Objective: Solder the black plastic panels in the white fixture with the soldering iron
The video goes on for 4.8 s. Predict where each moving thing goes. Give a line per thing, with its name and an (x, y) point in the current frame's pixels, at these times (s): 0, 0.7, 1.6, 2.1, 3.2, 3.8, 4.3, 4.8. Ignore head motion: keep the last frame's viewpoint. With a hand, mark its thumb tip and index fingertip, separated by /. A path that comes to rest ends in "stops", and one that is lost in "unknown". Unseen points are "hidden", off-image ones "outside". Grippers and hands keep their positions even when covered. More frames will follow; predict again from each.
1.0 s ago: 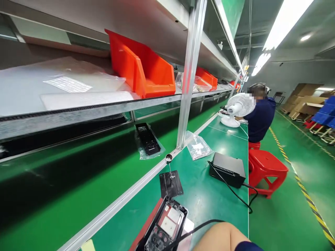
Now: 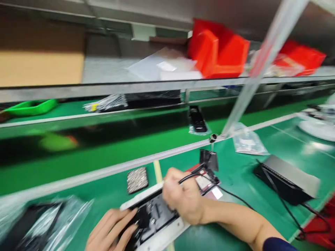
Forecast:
yellow-handled soldering iron: (171, 195) (158, 202) (158, 206) (155, 206) stops
left hand: (131, 223)/(138, 214) (133, 222)/(135, 211) (133, 220)/(135, 211) (134, 228)/(138, 223) (138, 229)/(141, 223) stops
right hand: (160, 185)/(168, 194) (165, 172)/(169, 189) (166, 175)/(171, 193) (165, 173)/(171, 193) stops

